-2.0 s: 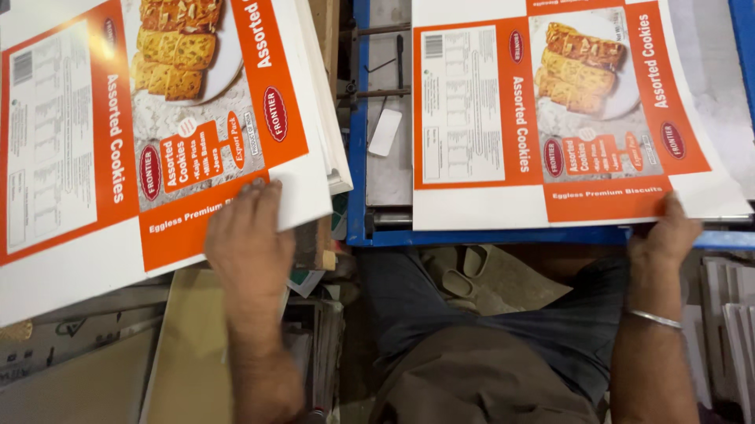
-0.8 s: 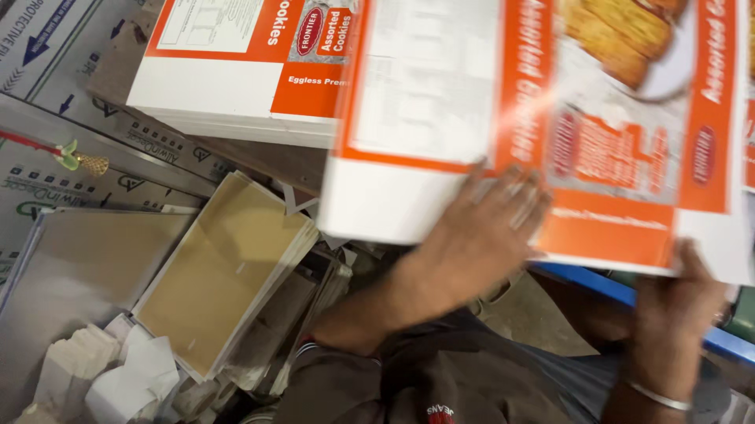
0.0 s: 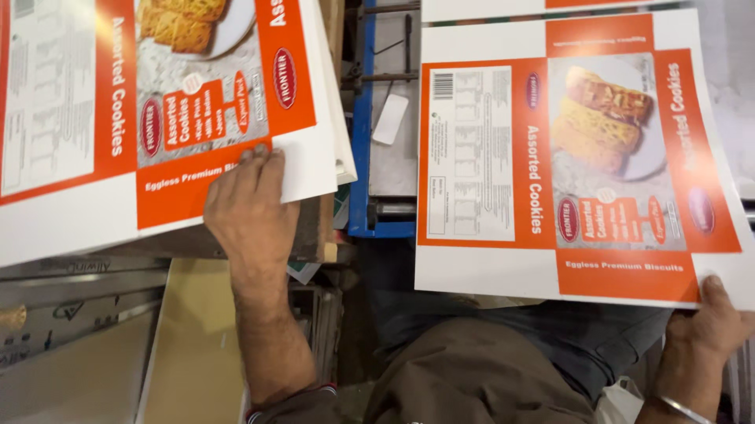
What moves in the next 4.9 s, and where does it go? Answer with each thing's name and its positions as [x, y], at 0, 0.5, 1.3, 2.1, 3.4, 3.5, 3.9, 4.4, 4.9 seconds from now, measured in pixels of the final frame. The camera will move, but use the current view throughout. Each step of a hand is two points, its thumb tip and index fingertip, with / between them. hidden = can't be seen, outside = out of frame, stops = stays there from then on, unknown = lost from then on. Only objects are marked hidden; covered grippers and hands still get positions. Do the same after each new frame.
orange and white cookie box sheet: [569, 159] [584, 106] [555, 28] hidden hidden hidden hidden hidden hidden
orange and white cookie box sheet: [147, 71] [159, 68] [156, 93] [559, 107] [661, 51] stops
orange and white cookie box sheet: hidden hidden outside outside [159, 72] [155, 70] [171, 71] [441, 143] [593, 137]
orange and white cookie box sheet: hidden hidden hidden hidden hidden hidden hidden [118, 88] [149, 69]
left hand: [283, 171]/[275, 152] [290, 177]/[282, 156] [309, 188]/[303, 147] [316, 174]/[284, 135] [290, 196]/[283, 167] [290, 203]/[281, 168] [277, 182]/[276, 156] [428, 269]/[407, 218] [301, 180]/[288, 146]
right hand: [706, 281]/[726, 257] [698, 201]/[710, 186] [551, 213]/[532, 194] [713, 204]/[699, 185] [599, 216]/[589, 206] [587, 221]/[575, 209] [546, 215]/[526, 196] [585, 197]/[589, 176] [712, 251]/[736, 229]

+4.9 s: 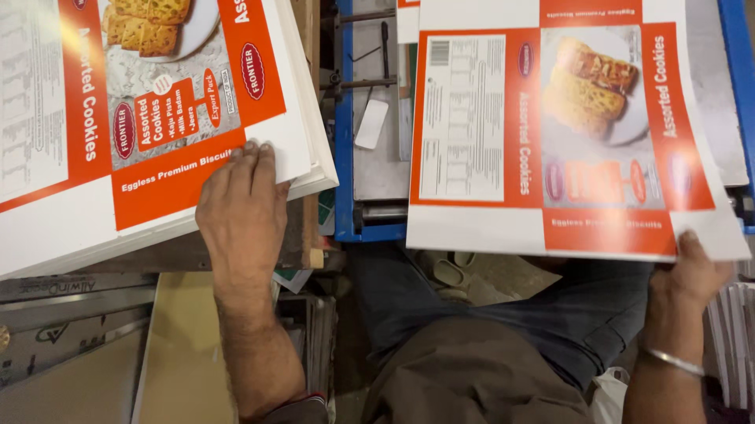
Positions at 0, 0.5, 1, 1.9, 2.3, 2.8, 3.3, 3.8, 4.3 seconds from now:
orange and white cookie box sheet: [557, 124] [569, 110] [605, 55] [605, 55] [605, 55] hidden hidden hidden hidden
orange and white cookie box sheet: [118, 77] [126, 80] [128, 79] [396, 106] [559, 109] [553, 141] [545, 86] [523, 39] [523, 39]
orange and white cookie box sheet: hidden hidden hidden [119, 80] [123, 74] [133, 78] [115, 80] [100, 106] [276, 155]
left hand: [281, 182]/[264, 148] [273, 187]/[267, 164] [278, 203]/[270, 165] [405, 246]/[379, 195] [285, 178]/[264, 144] [273, 176]/[265, 157] [283, 188]/[269, 160] [220, 174]/[206, 146] [441, 275]/[425, 219]
right hand: [687, 232]/[708, 209] [691, 207]/[717, 179] [581, 200]/[569, 191] [574, 177]/[584, 154] [685, 206]/[712, 184] [685, 239]/[715, 216] [627, 189]/[620, 186] [557, 211]/[546, 198] [527, 191]/[530, 164]

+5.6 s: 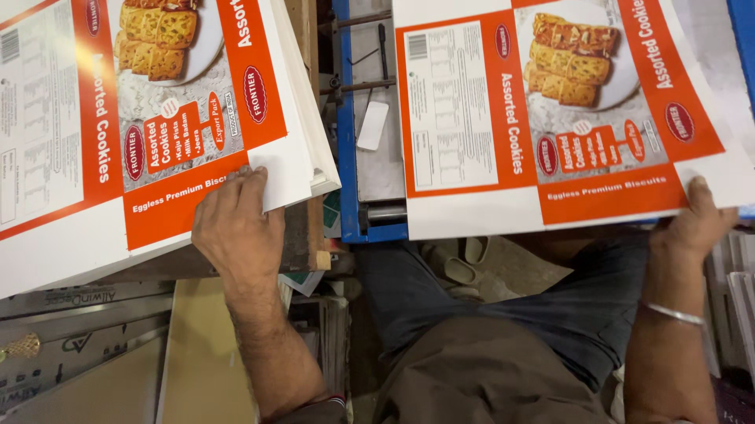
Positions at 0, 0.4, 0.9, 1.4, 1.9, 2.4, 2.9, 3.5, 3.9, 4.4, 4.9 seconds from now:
orange and white cookie box sheet: [549, 106] [531, 51] [531, 51] [531, 51] [531, 51] hidden hidden hidden hidden hidden hidden
orange and white cookie box sheet: [124, 100] [123, 101] [196, 119] [426, 97] [559, 119] [552, 124] [544, 66] [536, 27] [536, 27] [536, 27] hidden
orange and white cookie box sheet: hidden hidden [6, 147] [6, 147] [113, 97] [121, 98] [118, 94] [231, 112] [395, 96] [553, 107] [547, 109]
orange and white cookie box sheet: hidden hidden hidden hidden hidden hidden hidden [27, 134] [27, 134] [117, 84] [123, 91]
left hand: [273, 194]/[261, 171] [276, 210]/[260, 171] [346, 205]/[336, 173] [378, 239]/[345, 190] [277, 184]/[261, 158] [277, 190]/[264, 168] [287, 193]/[268, 166] [413, 219]/[406, 181] [369, 236]/[339, 190] [278, 179]/[264, 151] [271, 185]/[264, 166]
right hand: [695, 180]/[714, 155] [607, 192]/[596, 183] [527, 204]/[505, 185] [606, 168]/[614, 146] [697, 220]/[723, 193] [700, 208]/[727, 179] [649, 164]/[637, 162] [499, 212]/[476, 181] [598, 164]/[605, 141] [706, 214]/[731, 187] [708, 208]/[728, 180]

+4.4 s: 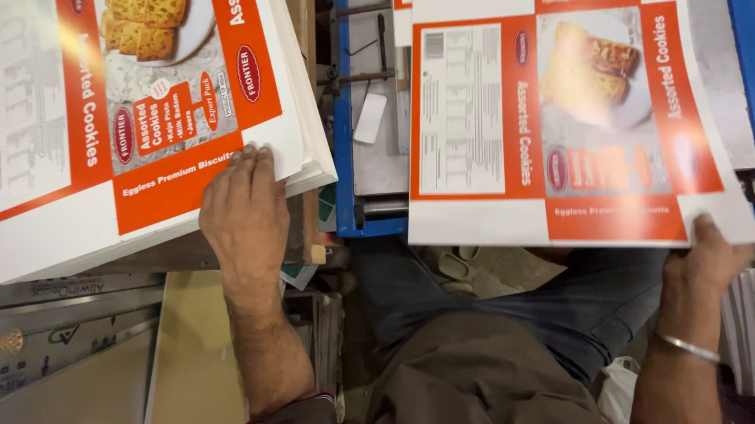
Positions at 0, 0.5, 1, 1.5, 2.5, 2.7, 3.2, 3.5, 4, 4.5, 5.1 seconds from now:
orange and white cookie box sheet: [560, 115] [557, 119] [512, 55] [512, 55] [512, 55] hidden hidden hidden hidden hidden hidden
orange and white cookie box sheet: [116, 82] [121, 89] [103, 86] [191, 115] [552, 114] [544, 144] [541, 102] [540, 74] [528, 41] stops
orange and white cookie box sheet: hidden hidden hidden outside [105, 92] [109, 87] [110, 86] [108, 90] [136, 104] [395, 99] [563, 133]
orange and white cookie box sheet: hidden hidden hidden hidden hidden hidden hidden hidden hidden [110, 86] [124, 66]
left hand: [279, 181]/[265, 152] [272, 187]/[265, 167] [276, 193]/[261, 165] [366, 203]/[359, 164] [267, 180]/[253, 154] [268, 182]/[255, 157] [267, 182]/[257, 159] [279, 200]/[259, 161] [266, 190]/[258, 157] [390, 243]/[370, 197] [271, 174]/[267, 144]
right hand: [699, 221]/[724, 194] [702, 215]/[721, 188] [605, 190]/[596, 183] [505, 206]/[481, 178] [692, 216]/[688, 196] [682, 260]/[701, 230] [677, 189]/[695, 167] [605, 189]/[597, 183] [533, 199]/[516, 183] [575, 169]/[583, 148] [679, 252]/[702, 229]

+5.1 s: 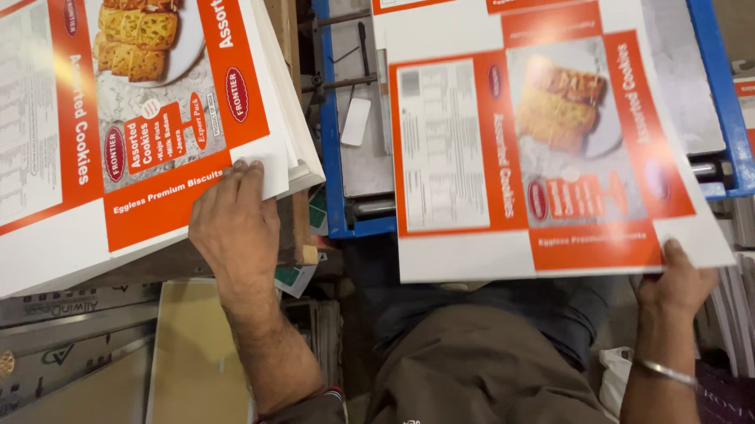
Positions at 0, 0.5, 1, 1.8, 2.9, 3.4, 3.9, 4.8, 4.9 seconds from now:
orange and white cookie box sheet: [537, 141] [528, 117] [493, 82] [493, 82] hidden hidden hidden hidden hidden
orange and white cookie box sheet: [108, 100] [106, 118] [83, 135] [316, 150] [513, 115] [502, 70] [540, 26] [540, 26] hidden
orange and white cookie box sheet: hidden hidden hidden [72, 137] [95, 93] [95, 101] [90, 104] [453, 66] [498, 49]
left hand: [261, 193]/[254, 164] [267, 207]/[259, 186] [259, 214]/[246, 183] [375, 204]/[341, 151] [255, 170]/[235, 153] [253, 181]/[234, 159] [235, 188]/[217, 162] [304, 190]/[263, 145] [263, 171]/[234, 138]
right hand: [667, 244]/[688, 220] [664, 197]/[681, 176] [605, 183]/[604, 178] [555, 152]/[558, 123] [654, 186]/[681, 163] [598, 158]/[594, 151] [557, 186]/[545, 178] [606, 137]/[622, 109] [629, 132]/[653, 107]

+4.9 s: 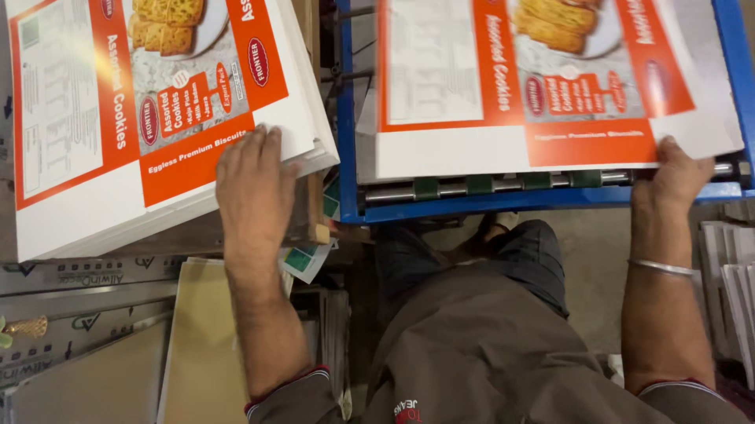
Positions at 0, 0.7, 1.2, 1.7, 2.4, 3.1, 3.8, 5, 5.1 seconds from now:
orange and white cookie box sheet: [533, 49] [546, 96] [543, 49] [513, 11] hidden hidden hidden hidden hidden
orange and white cookie box sheet: [142, 77] [152, 68] [150, 74] [151, 97] [539, 40] [544, 115] [531, 44] [531, 44] hidden
orange and white cookie box sheet: hidden hidden hidden outside outside [143, 73] [140, 78] [507, 45] [536, 45]
left hand: [302, 163]/[277, 131] [288, 166]/[272, 136] [285, 165]/[273, 138] [276, 136]/[266, 102] [291, 142]/[270, 108] [280, 164]/[261, 131] [275, 171]/[262, 140] [297, 165]/[279, 130] [280, 151]/[277, 128]
right hand: [667, 137]/[693, 111] [686, 177]/[710, 150] [637, 144]/[627, 138] [541, 144]/[523, 130] [686, 115]/[670, 100] [675, 202]/[704, 176] [607, 160]/[594, 153] [660, 131]/[683, 102] [685, 136]/[715, 109]

